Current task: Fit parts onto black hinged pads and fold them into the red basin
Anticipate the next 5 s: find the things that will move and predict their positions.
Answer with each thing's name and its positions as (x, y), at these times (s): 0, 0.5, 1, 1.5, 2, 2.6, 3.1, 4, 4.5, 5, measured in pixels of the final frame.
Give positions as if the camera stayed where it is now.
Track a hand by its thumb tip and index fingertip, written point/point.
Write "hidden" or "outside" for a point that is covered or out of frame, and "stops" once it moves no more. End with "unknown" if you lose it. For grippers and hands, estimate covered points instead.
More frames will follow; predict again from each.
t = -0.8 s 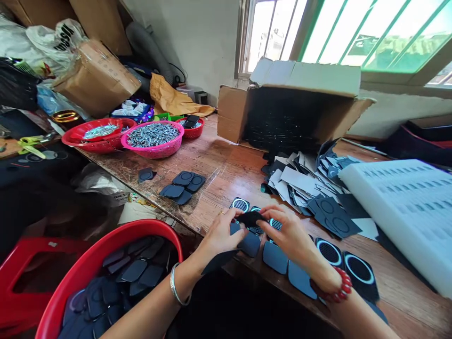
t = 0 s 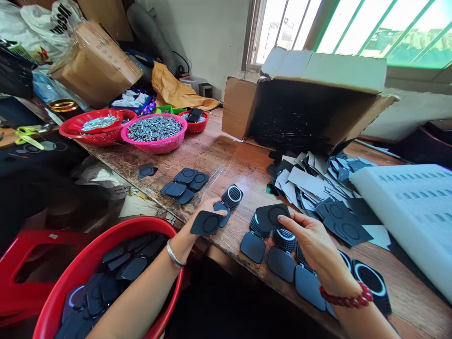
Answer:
black hinged pad with white ring: (227, 205) (253, 256) (258, 261) (258, 261) (258, 262) (259, 263) (259, 262) (257, 258) (258, 253) (260, 243)
black adhesive cover with embossed circle: (273, 217) (277, 248) (281, 256) (279, 255) (278, 256) (279, 256) (279, 256) (277, 252) (276, 242) (272, 229)
black adhesive cover with embossed circle: (207, 223) (215, 266) (222, 270) (222, 270) (222, 270) (223, 270) (223, 268) (225, 273) (233, 281) (236, 275)
left hand: (230, 213)/(231, 203) (263, 259)/(260, 252) (272, 266)/(267, 260) (270, 267)/(267, 259) (272, 267)/(267, 259) (273, 268)/(267, 261) (274, 266)/(268, 260) (266, 256)/(266, 256) (264, 249)/(269, 251) (263, 238)/(267, 239)
right hand: (277, 215)/(273, 219) (281, 243)/(279, 248) (285, 251)/(283, 257) (283, 251)/(280, 255) (282, 252)/(283, 260) (282, 251)/(281, 257) (282, 251)/(283, 258) (282, 249)/(280, 254) (285, 248)/(282, 246) (286, 240)/(291, 221)

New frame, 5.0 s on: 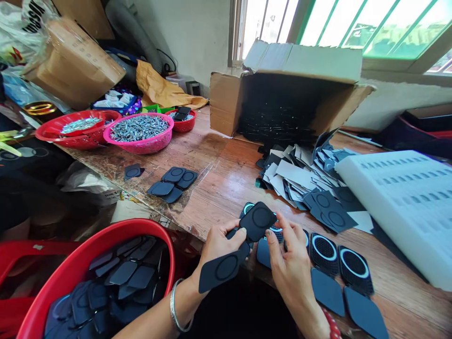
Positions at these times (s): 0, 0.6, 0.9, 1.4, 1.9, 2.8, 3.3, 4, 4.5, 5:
black hinged pad with white ring: (246, 235) (247, 240) (247, 247) (212, 226) (155, 185) (163, 183) stops
black hinged pad with white ring: (247, 214) (247, 214) (247, 214) (247, 214) (247, 214) (250, 230) (244, 220) (230, 246) (232, 248) (234, 248)
black adhesive cover with embossed circle: (258, 221) (260, 228) (263, 236) (225, 213) (168, 175) stops
black adhesive cover with embossed circle: (222, 269) (219, 271) (220, 278) (182, 256) (149, 194) (225, 214) (290, 231) (253, 237) stops
left hand: (249, 230)/(253, 232) (254, 234)/(254, 236) (254, 243)/(259, 245) (211, 220)/(210, 227) (162, 172)/(159, 169) (251, 217)/(242, 205) (245, 234)/(241, 203) (238, 242)/(236, 235) (239, 245)/(240, 239) (239, 245)/(242, 239)
right hand: (271, 230)/(276, 212) (269, 222)/(268, 223) (258, 217)/(261, 224) (257, 211)/(253, 219) (258, 235)/(260, 233) unknown

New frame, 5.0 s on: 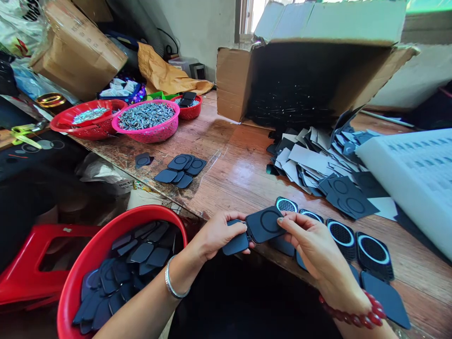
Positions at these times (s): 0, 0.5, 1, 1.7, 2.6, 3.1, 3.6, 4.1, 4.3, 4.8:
black hinged pad with white ring: (246, 232) (247, 232) (249, 233) (249, 232) (252, 236) (252, 236) (251, 234) (252, 234) (253, 236) (256, 239)
left hand: (252, 229)/(254, 224) (255, 230)/(255, 224) (254, 230)/(257, 225) (254, 230)/(256, 224) (260, 233)/(259, 228) (263, 228)/(257, 225) (261, 228)/(260, 223) stops
right hand: (276, 216)/(281, 224) (277, 217)/(281, 225) (279, 219)/(283, 227) (286, 220)/(291, 230) (281, 220)/(288, 229) (281, 220)/(286, 230) (282, 221)/(284, 232) (284, 223)/(285, 232) (285, 223)/(287, 234) (270, 219)/(280, 221)

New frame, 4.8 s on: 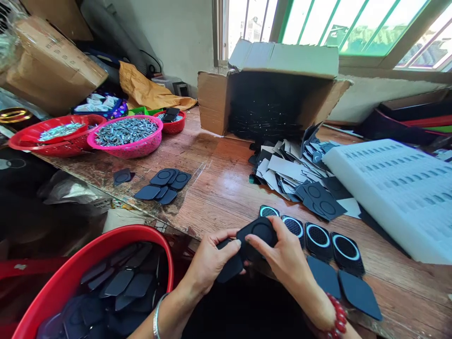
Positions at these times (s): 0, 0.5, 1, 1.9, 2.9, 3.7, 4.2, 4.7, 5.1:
black hinged pad with white ring: (242, 251) (191, 209) (141, 181) (146, 171) stops
black adhesive cover with embossed circle: (257, 238) (200, 194) (182, 183) (156, 167) stops
black adhesive cover with embossed circle: hidden hidden hidden hidden (251, 208) (254, 210) (204, 258) (199, 272) (202, 280)
black adhesive cover with embossed circle: hidden hidden hidden hidden (239, 242) (218, 225) (238, 223) (248, 242) (259, 249)
black and white sticker backing sheet: (321, 201) (321, 201) (321, 201) (326, 201) (242, 229) (225, 218) (250, 223) (259, 241) (268, 234)
left hand: (247, 241)/(248, 233) (187, 203)/(189, 197) (154, 176)/(151, 176) (265, 224)/(259, 218) (244, 222)/(244, 216) (225, 210)/(225, 205) (248, 225)/(243, 217) (255, 230)/(242, 217) (268, 230)/(253, 225)
right hand: (253, 229)/(263, 230) (262, 223)/(258, 240) (273, 260)/(273, 281) (347, 207)/(341, 207) (246, 216)/(244, 220) (263, 206)/(263, 210) (233, 267)/(220, 266) (264, 229)/(260, 220) (266, 232)/(257, 232)

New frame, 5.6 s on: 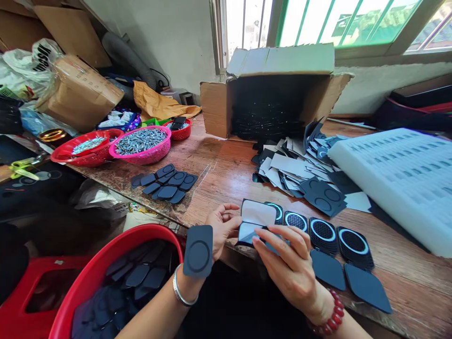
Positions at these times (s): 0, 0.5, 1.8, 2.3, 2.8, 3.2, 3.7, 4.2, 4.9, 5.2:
black hinged pad with white ring: (272, 226) (272, 226) (272, 226) (274, 229) (255, 223) (259, 230) (264, 239) stops
black adhesive cover with embossed circle: (198, 250) (252, 327) (235, 338) (241, 282) (226, 257) (210, 236) (214, 240) stops
black adhesive cover with embossed circle: (256, 235) (349, 235) outside (348, 242) (322, 215) (296, 215) (282, 220) (280, 223) stops
black and white sticker backing sheet: (257, 221) (332, 312) hidden hidden hidden hidden hidden hidden hidden hidden
left hand: (247, 218)/(237, 208) (321, 285)/(318, 274) (316, 307)/(300, 304) (279, 240)/(280, 220) (253, 235)/(250, 207) (263, 226)/(267, 221) (267, 235)/(280, 232) (268, 237)/(277, 232) stops
right hand: (267, 251)/(250, 245) (341, 296)/(359, 255) (349, 322)/(332, 293) (338, 244)/(335, 254) (324, 223)/(322, 235) (300, 221)/(303, 233) (291, 224)/(294, 236) (288, 225)/(291, 237) (287, 227)/(288, 235) (287, 228)/(290, 239)

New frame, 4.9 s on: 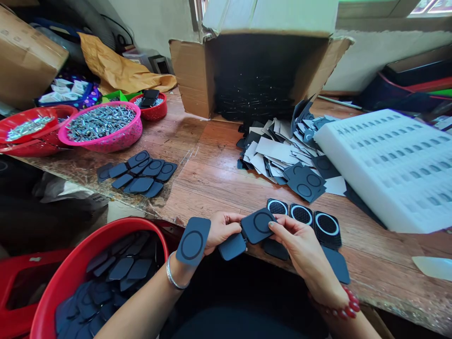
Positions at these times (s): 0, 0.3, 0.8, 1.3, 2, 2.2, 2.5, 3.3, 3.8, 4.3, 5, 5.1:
black hinged pad with white ring: (244, 236) (244, 237) (244, 237) (244, 238) (247, 242) (248, 242) (249, 249) (129, 169) (130, 174) stops
black adhesive cover with embossed circle: (193, 241) (193, 242) (195, 249) (195, 255) (197, 259) (195, 256) (198, 260) (129, 199) (216, 221) (242, 247) (280, 210) (273, 205)
black adhesive cover with embossed circle: (258, 226) (259, 227) (259, 225) (259, 224) (261, 229) (263, 230) (265, 236) (137, 163) (141, 167) stops
left hand: (252, 231)/(259, 224) (251, 231)/(259, 224) (248, 227)/(258, 223) (250, 228)/(260, 221) (255, 231)/(262, 225) (256, 232)/(260, 226) (261, 239)/(264, 233) (145, 165)/(146, 161) (242, 186)/(245, 179) (264, 203)/(268, 194) (278, 211)/(277, 208) (275, 214)/(273, 207)
right hand: (267, 221)/(268, 226) (267, 221)/(270, 230) (269, 223)/(271, 234) (271, 223)/(272, 235) (273, 224)/(278, 236) (270, 227)/(288, 231) (269, 217)/(272, 236) (257, 228)/(257, 233) (232, 236)/(230, 235) (260, 234)/(253, 233) (306, 215)/(295, 208) (296, 216)/(284, 210)

